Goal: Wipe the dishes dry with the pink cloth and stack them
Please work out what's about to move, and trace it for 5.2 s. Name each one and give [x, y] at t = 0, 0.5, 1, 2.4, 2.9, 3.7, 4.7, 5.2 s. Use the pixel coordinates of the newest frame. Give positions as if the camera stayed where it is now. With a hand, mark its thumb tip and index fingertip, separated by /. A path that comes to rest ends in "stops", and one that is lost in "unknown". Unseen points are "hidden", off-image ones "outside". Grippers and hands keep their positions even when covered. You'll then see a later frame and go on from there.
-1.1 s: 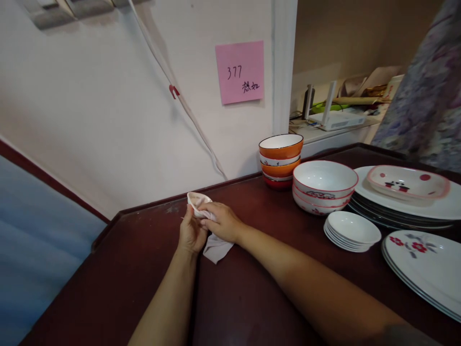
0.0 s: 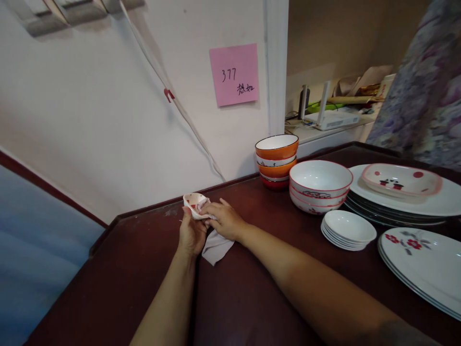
pale pink cloth: [216, 245] [216, 244] [218, 244] [232, 215] [225, 218] [223, 225] [231, 217] [234, 219]
small square dish with red pattern: [196, 206] [197, 206] [196, 207] [218, 201] [205, 210] [205, 208] [213, 202] [218, 205]
left hand: [186, 205]/[201, 201] [183, 205]/[201, 199] [178, 207]/[197, 198] [222, 214]/[223, 213] [196, 205]/[198, 207] [192, 201]/[196, 195] [215, 208]/[214, 197] [209, 206]/[214, 199]
right hand: [208, 221]/[199, 215] [208, 223]/[198, 217] [214, 222]/[200, 219] [236, 184]/[233, 189] [220, 191]/[213, 187] [214, 197]/[209, 189] [222, 187]/[214, 184] [227, 183]/[223, 187]

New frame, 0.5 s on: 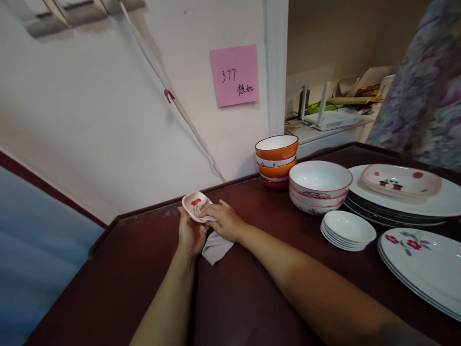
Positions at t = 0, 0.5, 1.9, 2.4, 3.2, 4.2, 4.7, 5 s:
pale pink cloth: [216, 245] [218, 245] [232, 216] [225, 219] [222, 226] [229, 218] [233, 220] [201, 191]
small square dish with red pattern: [197, 207] [196, 208] [218, 201] [205, 211] [205, 208] [213, 202] [218, 205] [201, 203]
left hand: [183, 206]/[201, 200] [178, 208]/[197, 199] [222, 215]/[223, 214] [196, 205]/[197, 207] [192, 202]/[196, 196] [215, 209]/[213, 197] [208, 206]/[214, 199] [211, 206]/[209, 199]
right hand: [207, 224]/[198, 218] [214, 222]/[200, 220] [235, 185]/[232, 189] [220, 192]/[213, 187] [214, 197]/[209, 190] [221, 188]/[214, 185] [227, 183]/[222, 188] [208, 203]/[199, 193]

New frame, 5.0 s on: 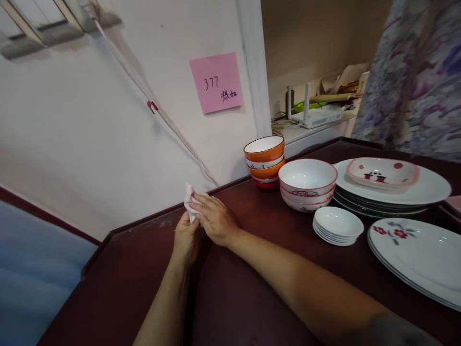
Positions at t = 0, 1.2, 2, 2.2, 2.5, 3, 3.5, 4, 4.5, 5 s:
pale pink cloth: [192, 200] [191, 206] [211, 228] [216, 232] [223, 237] [221, 238] [210, 246] [213, 252] [214, 258] [210, 250]
small square dish with red pattern: [193, 211] [184, 211] [191, 209] [197, 210] [203, 208] [188, 214] [190, 224] [192, 225] [189, 226] [194, 228]
left hand: [204, 214]/[202, 207] [184, 213]/[185, 202] [193, 211]/[191, 207] [210, 221]/[206, 213] [213, 223]/[185, 202] [179, 218]/[184, 207] [173, 218]/[196, 212] [175, 219]/[195, 213] [174, 219]/[193, 209] [181, 217]/[200, 210]
right hand: [200, 212]/[190, 202] [189, 226]/[183, 211] [207, 206]/[201, 200] unknown

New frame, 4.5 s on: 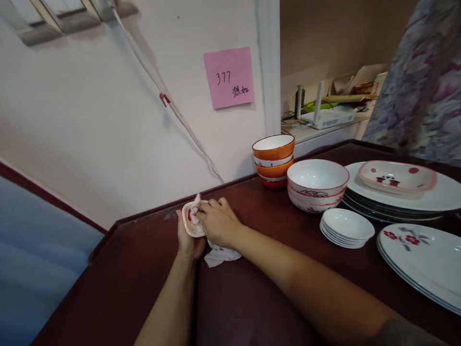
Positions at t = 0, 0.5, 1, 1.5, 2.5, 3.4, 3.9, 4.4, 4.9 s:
pale pink cloth: [218, 252] [216, 243] [219, 242] [220, 246] [203, 239] [199, 212] [195, 214] [218, 255] [226, 241]
small square dish with red pattern: [194, 219] [199, 221] [202, 221] [189, 219] [180, 221] [189, 218] [193, 217] [193, 218] [186, 221]
left hand: [181, 211]/[199, 203] [187, 210]/[206, 204] [186, 211]/[205, 208] [165, 217]/[188, 205] [166, 220]/[187, 214] [174, 214]/[195, 204] [172, 213]/[195, 206] [173, 215]/[193, 207] [166, 217]/[190, 205]
right hand: [200, 223]/[197, 219] [204, 204]/[195, 194] [215, 207]/[214, 203] [205, 221]/[211, 211] [199, 228]/[191, 224] [188, 239]/[189, 219] [183, 251]/[185, 227] [187, 231]/[188, 226] [211, 204]/[216, 195]

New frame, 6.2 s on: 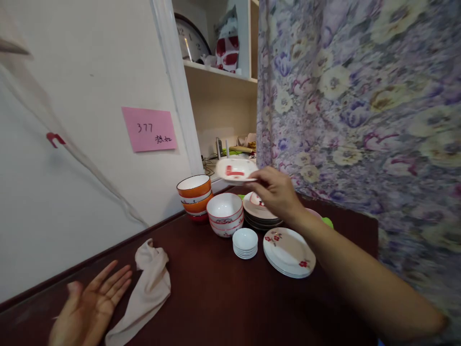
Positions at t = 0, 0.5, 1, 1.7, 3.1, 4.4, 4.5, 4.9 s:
small square dish with red pattern: [236, 170] [263, 192] [265, 198] [267, 203] stops
left hand: [78, 277]/[117, 261] [100, 275]/[119, 263] [105, 271]/[119, 263] [109, 277]/[121, 266] unknown
right hand: [248, 183]/[247, 183] [270, 197]/[270, 199] [270, 203]/[270, 205] [272, 207]/[271, 196] outside [93, 244]/[124, 178] [100, 250]/[126, 185] [115, 255]/[133, 198]

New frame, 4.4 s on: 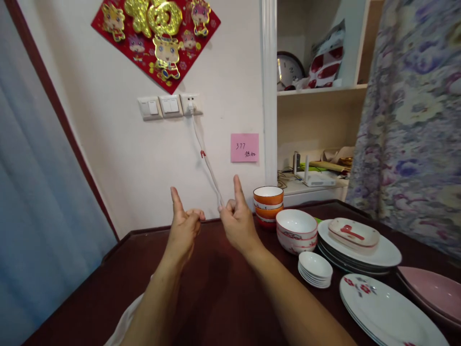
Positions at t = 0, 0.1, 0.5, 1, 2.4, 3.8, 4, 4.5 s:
left hand: [202, 204]/[175, 187] [203, 208]/[177, 189] [201, 215]/[178, 195] [202, 215]/[179, 194] [142, 204]/[139, 191] unknown
right hand: [222, 202]/[237, 172] [223, 206]/[236, 176] [225, 212]/[235, 184] [224, 214]/[233, 185] [217, 214]/[215, 200] [182, 250]/[179, 258] [195, 244]/[191, 251] [321, 207]/[309, 208]

